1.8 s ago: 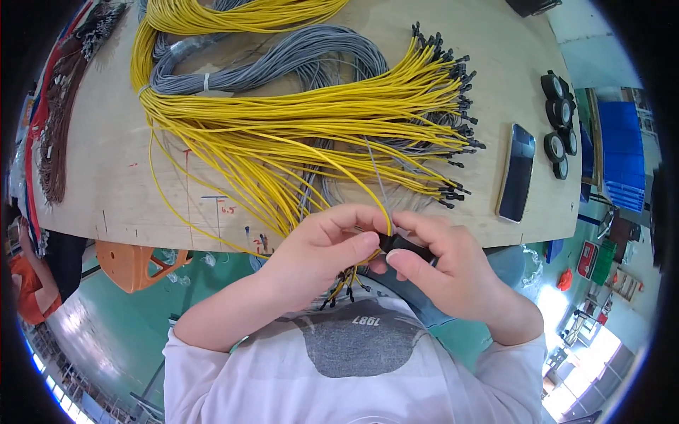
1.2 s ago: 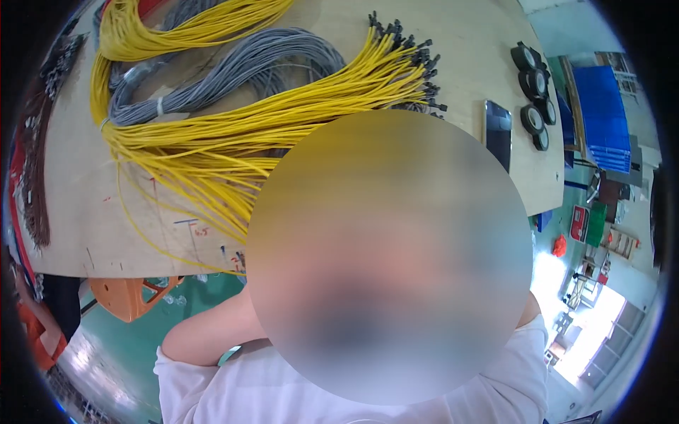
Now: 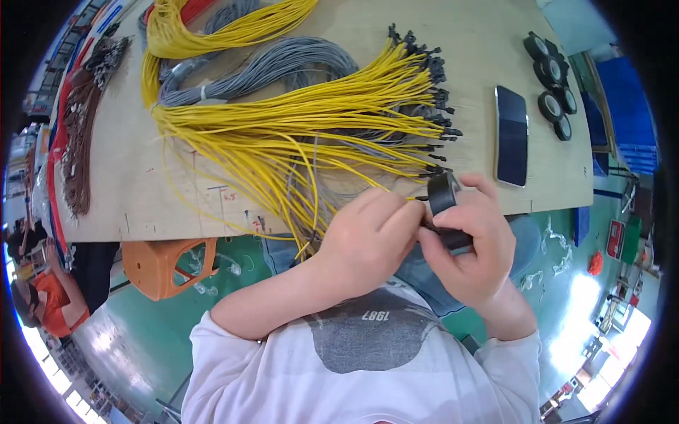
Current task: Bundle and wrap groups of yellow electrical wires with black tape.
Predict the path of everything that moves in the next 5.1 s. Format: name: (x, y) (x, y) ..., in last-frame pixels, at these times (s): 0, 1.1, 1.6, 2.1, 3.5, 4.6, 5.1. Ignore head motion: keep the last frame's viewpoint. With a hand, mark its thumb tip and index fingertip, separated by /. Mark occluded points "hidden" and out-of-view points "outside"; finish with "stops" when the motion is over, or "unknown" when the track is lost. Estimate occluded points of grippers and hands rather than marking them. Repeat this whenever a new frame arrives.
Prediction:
black tape roll: (449, 211) (367, 198) (358, 195) (363, 190) (354, 197) (353, 255) (336, 252)
yellow and gray wire pair: (420, 217) (343, 222) (333, 227) (335, 226) (326, 241) (336, 240) (324, 237)
left hand: (413, 234)/(423, 208) (325, 220)/(337, 196) (283, 194)/(329, 191) (312, 225)/(317, 188) (290, 248)/(308, 203) (331, 251)/(331, 246) (315, 248)/(310, 250)
right hand: (423, 232)/(440, 222) (375, 238)/(369, 231) (363, 238)/(348, 232) (362, 223)/(356, 203) (363, 231)/(346, 207) (348, 245)/(337, 231) (340, 235)/(328, 213)

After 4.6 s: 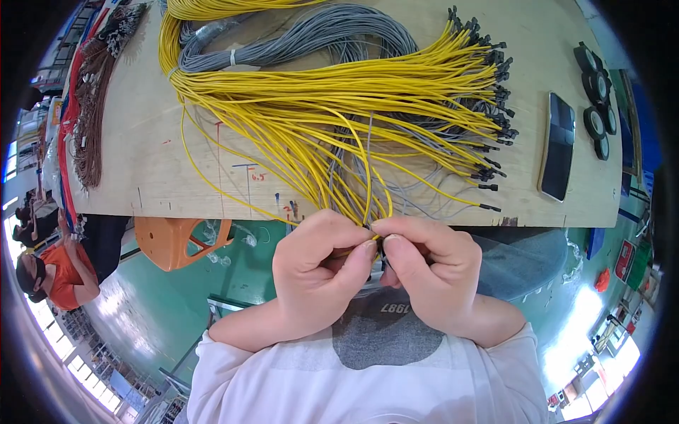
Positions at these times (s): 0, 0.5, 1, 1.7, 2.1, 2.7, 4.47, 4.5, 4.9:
black tape roll: (395, 258) (376, 252) (348, 232) (388, 260) (431, 254) hidden (471, 248) (470, 252) (408, 189)
yellow and gray wire pair: (377, 238) (365, 235) (347, 250) (371, 270) (400, 245) (396, 265) hidden hidden hidden
yellow and gray wire pair: hidden hidden hidden hidden hidden hidden (441, 261) (445, 264) (373, 221)
left hand: (369, 248)/(371, 243) (353, 246)/(347, 247) (351, 259)/(341, 244) (374, 269)/(383, 222) (416, 238)/(426, 244) (378, 254)/(377, 256) (415, 261)/(427, 244) (422, 272)/(432, 257) (357, 222)/(371, 208)
right hand: (390, 245)/(380, 228) (383, 234)/(371, 207) (371, 248)/(370, 233) (416, 310)/(427, 182) (424, 271)/(437, 232) (409, 290)/(412, 290) (456, 272)/(480, 252) (446, 288)/(474, 264) (394, 225)/(410, 198)

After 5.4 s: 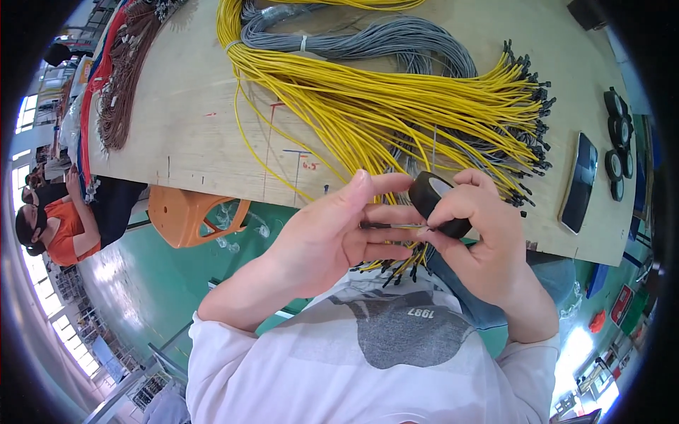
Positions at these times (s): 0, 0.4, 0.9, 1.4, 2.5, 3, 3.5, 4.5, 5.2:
black tape roll: (439, 205) (447, 206) (442, 205) (439, 209) (424, 274) (348, 265) (321, 240) (327, 194) (473, 279)
yellow and gray wire pair: (403, 226) (410, 229) (406, 235) (407, 240) (417, 246) (360, 234) (325, 232) (346, 222) (426, 270)
left hand: (354, 170)/(409, 183) (391, 226)/(400, 182) (383, 227)/(395, 193) (394, 250)/(407, 218) (410, 256)/(409, 250) (334, 245)/(324, 245) (307, 243)/(289, 238) (324, 235)/(326, 226) (433, 248)/(456, 244)
right hand: (434, 234)/(436, 224) (446, 233)/(453, 222) (437, 249)/(439, 248) (441, 244)/(444, 241) (428, 251)/(425, 233) (385, 251)/(363, 219) (359, 238)/(361, 224) (367, 229)/(364, 218) (503, 288)/(490, 249)

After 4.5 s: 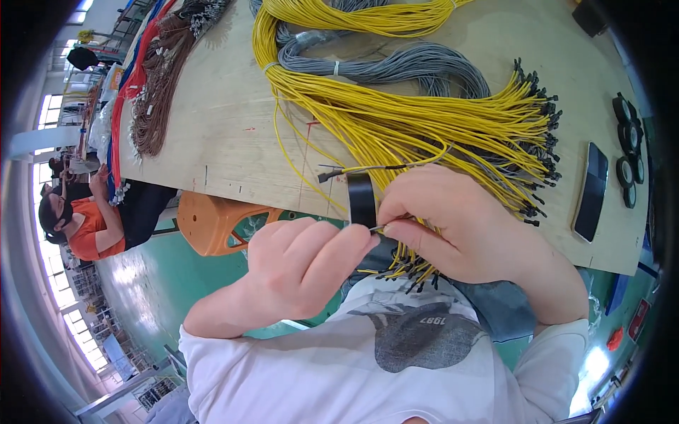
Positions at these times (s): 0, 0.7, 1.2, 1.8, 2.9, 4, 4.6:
black tape roll: (362, 202) (488, 277) (530, 246) (554, 225) (515, 203) (525, 203) (493, 223)
yellow and gray wire pair: (378, 228) (447, 274) (443, 261) (360, 257) hidden hidden hidden
yellow and gray wire pair: hidden hidden hidden hidden (487, 234) (498, 232) (466, 231)
left hand: (358, 240)/(361, 230) (453, 253)/(474, 252) (443, 261)/(455, 246) (361, 268)/(357, 233) (480, 243)/(489, 234) (479, 285)/(506, 265) (467, 237)/(466, 221)
right hand: (396, 233)/(394, 224) (515, 284)/(503, 250) (451, 267)/(439, 262) (541, 247)/(548, 237) (509, 227)/(510, 215) (507, 223)/(533, 206) (487, 268)/(492, 258)

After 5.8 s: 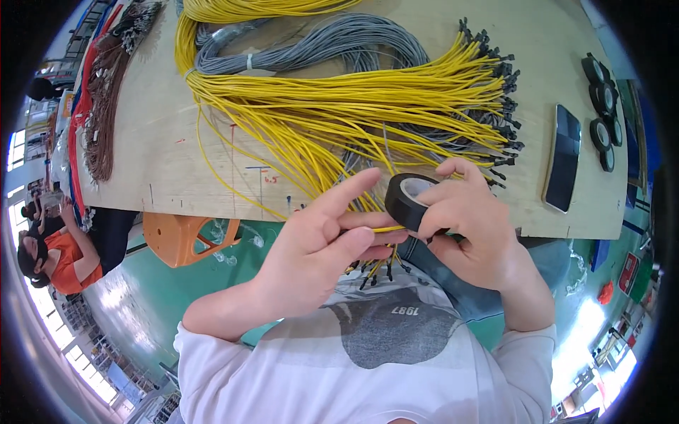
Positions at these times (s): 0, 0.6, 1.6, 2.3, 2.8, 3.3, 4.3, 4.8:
black tape roll: (415, 204) (412, 205) (410, 201) (415, 267) (398, 261) (371, 228) (358, 215) (358, 219)
yellow and gray wire pair: (387, 229) (381, 232) (398, 234) (399, 239) (393, 234) (381, 235) (371, 232) (380, 242)
left hand: (370, 231)/(373, 176) (361, 234)/(362, 186) (384, 237)/(386, 229) (391, 243)/(393, 241) (386, 241)/(386, 239) (359, 241)/(352, 233) (365, 244)/(359, 240) (380, 255)/(379, 262)
right hand: (428, 236)/(424, 233) (423, 229)/(425, 227) (416, 232)/(414, 231) (415, 246)/(409, 232) (399, 242)/(391, 221) (403, 239)/(403, 223) (397, 233)/(395, 222) (367, 202)/(362, 154)

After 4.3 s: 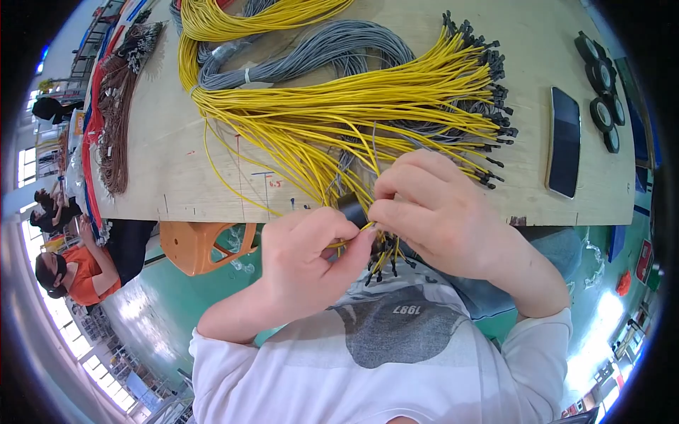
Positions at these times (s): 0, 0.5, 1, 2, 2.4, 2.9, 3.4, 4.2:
black tape roll: (353, 211) (352, 214) (454, 249) (457, 254) (430, 229) (385, 189) (370, 190) (485, 219)
yellow and gray wire pair: (367, 227) (376, 236) (428, 249) (425, 239) (419, 253) (369, 236) (342, 218) hidden
left hand: (362, 239)/(355, 235) (378, 250)/(375, 255) (434, 237)/(458, 230) (430, 246)/(422, 236) (424, 263)/(402, 271) (371, 247)/(366, 273) (335, 229)/(336, 215) (444, 254)/(450, 233)
right hand: (393, 227)/(388, 216) (356, 196)/(354, 154) (487, 240)/(467, 193) (441, 255)/(435, 251) (432, 269)/(434, 262) (403, 243)/(390, 232) (360, 220)/(349, 191) (466, 241)/(471, 230)

